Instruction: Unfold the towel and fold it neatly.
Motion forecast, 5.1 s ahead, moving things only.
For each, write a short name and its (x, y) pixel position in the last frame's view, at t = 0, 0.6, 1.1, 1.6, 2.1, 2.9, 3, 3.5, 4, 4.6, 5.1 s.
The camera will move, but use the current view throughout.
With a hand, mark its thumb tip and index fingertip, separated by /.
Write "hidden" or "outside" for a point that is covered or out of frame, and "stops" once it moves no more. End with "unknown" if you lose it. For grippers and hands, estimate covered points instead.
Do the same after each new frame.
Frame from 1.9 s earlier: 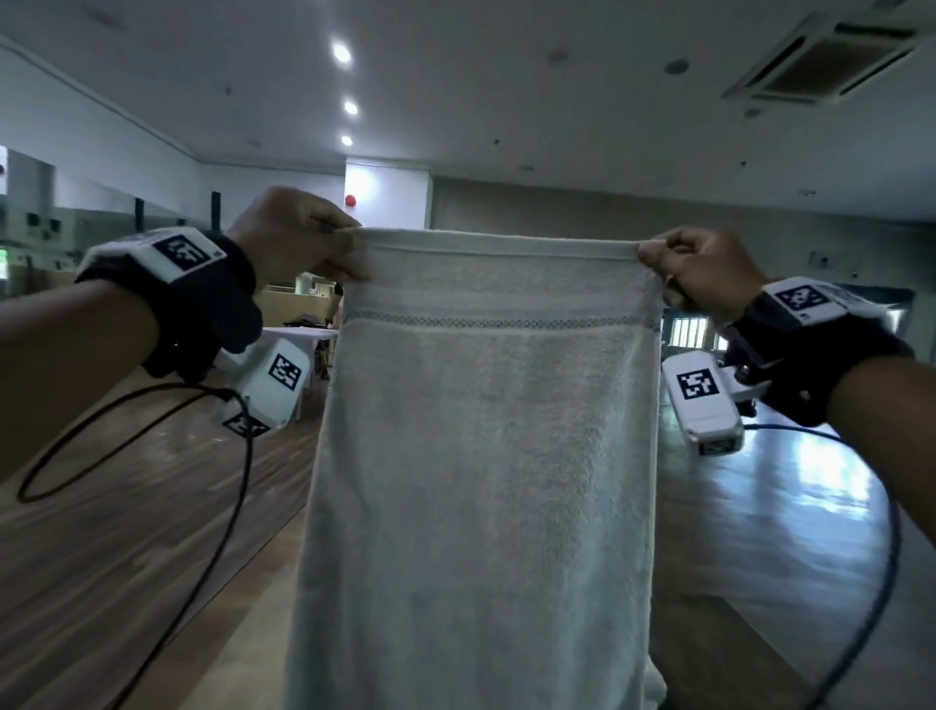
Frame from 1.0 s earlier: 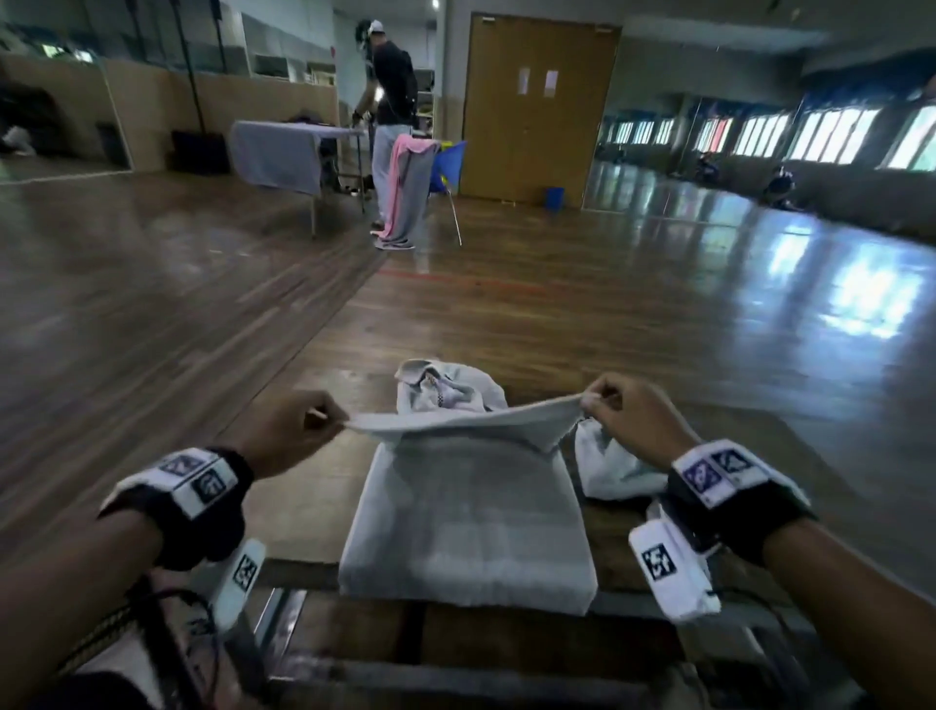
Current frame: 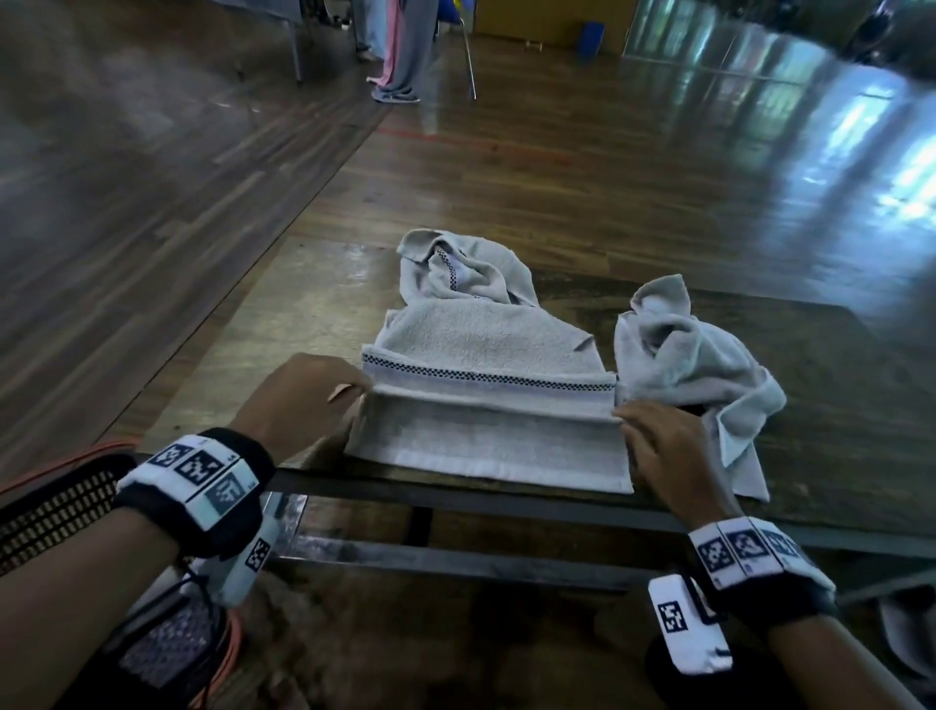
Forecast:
white towel with checkered stripe: (487, 392) (488, 400) (487, 412) (556, 403) (701, 345) (512, 388) (504, 417) (500, 414) (501, 417) (499, 441) (489, 481)
left hand: (355, 391)/(370, 389) (349, 465)/(365, 444) (350, 487)/(359, 477) (335, 293)/(339, 283) unknown
right hand: (625, 429)/(615, 414) (627, 497)/(617, 474) (630, 510)/(623, 495) (825, 366)/(840, 354) outside (686, 305)/(680, 297) (662, 367)/(651, 359) (641, 469)/(630, 454) (644, 480)/(629, 463) (649, 504)/(639, 480) (660, 411)/(645, 408)

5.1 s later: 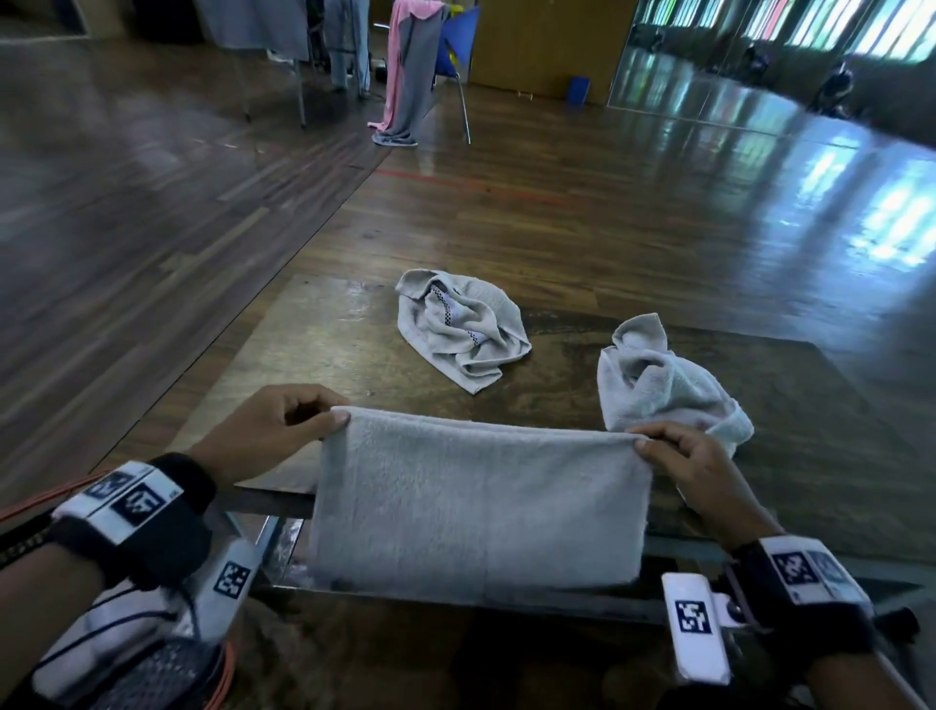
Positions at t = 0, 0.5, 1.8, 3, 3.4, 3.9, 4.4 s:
white towel with checkered stripe: (480, 505) (476, 472) (405, 417) (523, 487) (489, 492) (461, 498) (474, 491)
left hand: (342, 416)/(352, 421) (468, 467)/(468, 428) (443, 521)/(451, 496) (494, 454)/(478, 450) (423, 468)/(411, 478) (396, 461)/(376, 467) (413, 430)/(401, 437)
right hand: (637, 439)/(623, 436) (490, 472)/(492, 436) (526, 461)/(536, 433) (614, 450)/(603, 417) (511, 408)/(506, 405) (475, 416)/(481, 415) (511, 412)/(507, 413)

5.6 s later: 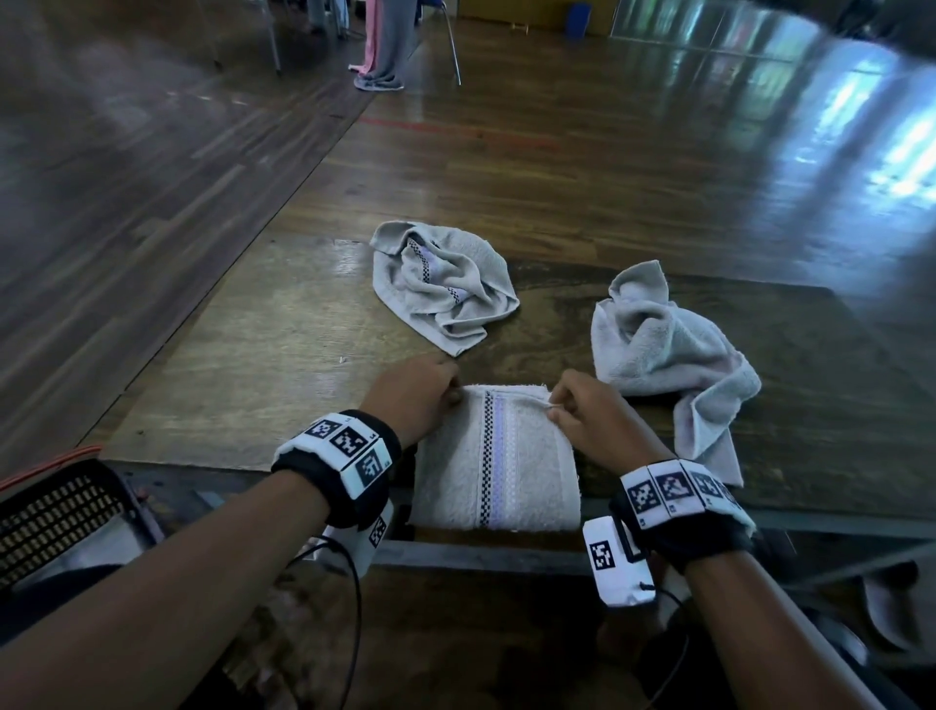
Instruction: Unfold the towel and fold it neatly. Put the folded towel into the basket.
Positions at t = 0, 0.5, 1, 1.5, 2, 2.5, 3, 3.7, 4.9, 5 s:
white towel with checkered stripe: (497, 458) (496, 453) (495, 453) (496, 454) (492, 451) (491, 443) (491, 445) (505, 446) outside outside
left hand: (457, 386)/(457, 383) (444, 380)/(444, 384) (442, 378)/(435, 382) (451, 391)/(464, 383) (440, 381)/(442, 383) (480, 416)/(467, 375) (403, 400)/(388, 415) (452, 420)/(452, 422) outside outside
right hand: (549, 410)/(557, 407) (547, 391)/(537, 377) (541, 390)/(542, 383) (539, 394)/(538, 391) (531, 383)/(525, 384) (505, 417)/(520, 380) (586, 409)/(588, 429) (570, 450)/(568, 426) outside (42, 551)/(23, 558)

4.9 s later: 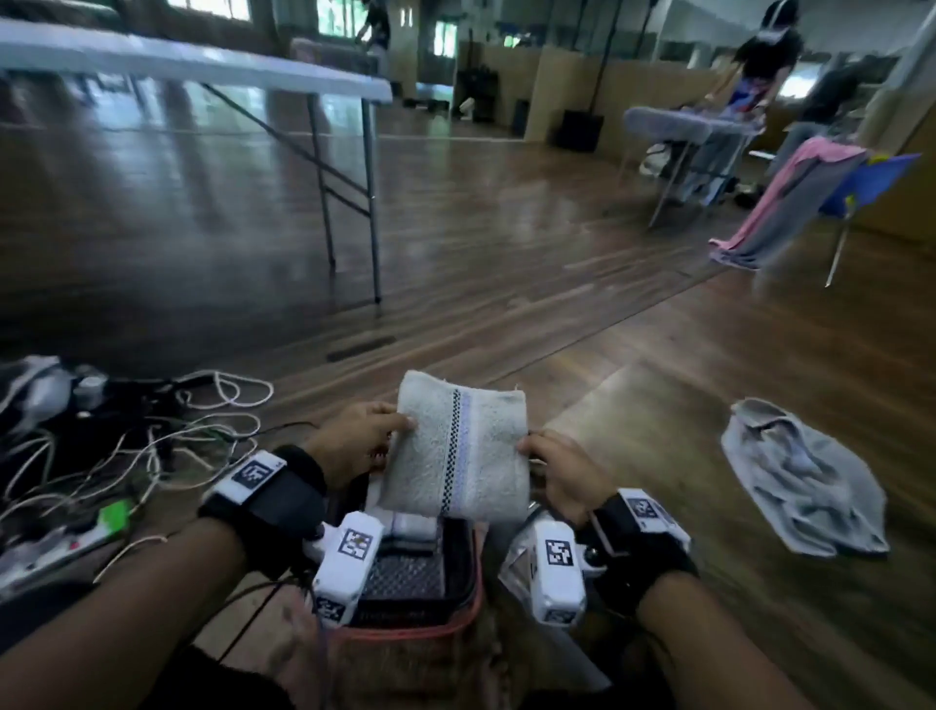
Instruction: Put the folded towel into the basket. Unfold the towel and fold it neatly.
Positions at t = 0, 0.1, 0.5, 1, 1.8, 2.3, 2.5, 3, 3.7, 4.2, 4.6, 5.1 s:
white towel with checkered stripe: (458, 447) (426, 480) (402, 503) (404, 496) (405, 498) (407, 504) (407, 504) hidden hidden hidden hidden hidden
white towel with checkered stripe: (803, 477) (803, 477) (803, 477) (803, 477) (803, 477) (803, 477) (803, 477) (803, 477) (806, 491) (882, 465) outside hidden
left hand: (418, 425)/(418, 420) (389, 465)/(388, 459) (369, 499)/(377, 499) (376, 488)/(371, 484) (390, 492)/(386, 469) (419, 392)/(409, 405) (513, 337)/(492, 349) (893, 455)/(837, 450) (808, 442)/(822, 427) (877, 392)/(874, 390) outside unknown
right hand: (518, 451)/(513, 444) (476, 479)/(473, 477) (433, 495)/(432, 496) (434, 488)/(441, 480) (414, 502)/(427, 478) (472, 404)/(482, 407) (608, 375)/(612, 380) outside (852, 513)/(859, 514) outside outside unknown

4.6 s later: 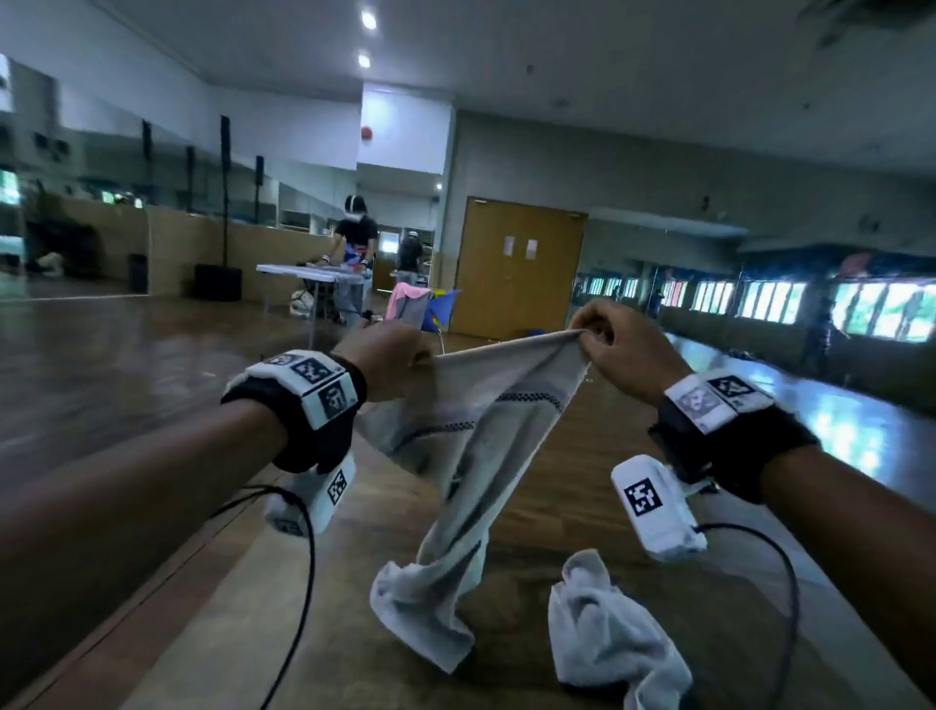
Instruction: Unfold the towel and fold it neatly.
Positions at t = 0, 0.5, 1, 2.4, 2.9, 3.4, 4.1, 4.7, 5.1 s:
white towel with checkered stripe: (465, 468) (561, 358) (557, 243) (475, 649) outside outside outside outside outside
left hand: (427, 365)/(416, 372) (370, 85)/(364, 103) outside (363, 523)/(357, 526) (348, 675)/(344, 669) (340, 662)/(342, 657) (350, 644)/(353, 642) (343, 618)/(353, 606) (326, 660)/(329, 654)
right hand: (580, 337)/(568, 335) (805, 95)/(785, 96) outside (631, 532)/(621, 532) (552, 696)/(541, 693) (567, 665)/(560, 658) (540, 649)/(535, 651) (559, 651)/(558, 647) (627, 694)/(618, 681)

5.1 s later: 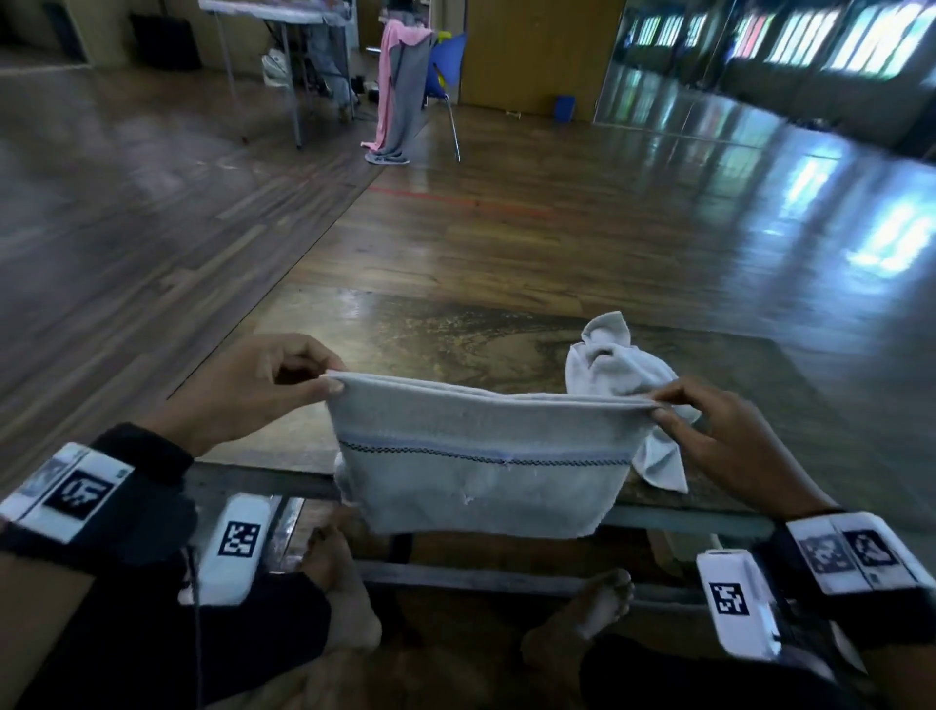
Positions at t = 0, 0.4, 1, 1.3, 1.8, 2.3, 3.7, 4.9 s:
white towel with checkered stripe: (487, 454) (484, 493) (494, 305) (473, 423) (463, 428) (468, 452) (467, 297) (467, 402)
left hand: (343, 386)/(345, 382) (329, 331)/(328, 329) (345, 270)/(350, 268) (352, 402)/(352, 397) (357, 439)/(353, 432) (348, 436)/(348, 427) (342, 298)/(343, 282) (361, 424)/(367, 424)
right hand: (650, 415)/(642, 405) (682, 367)/(680, 365) (648, 305)/(635, 295) (603, 434)/(595, 429) (573, 458)/(567, 447) (592, 452)/(580, 442) (600, 336)/(600, 313) (574, 460)/(568, 440)

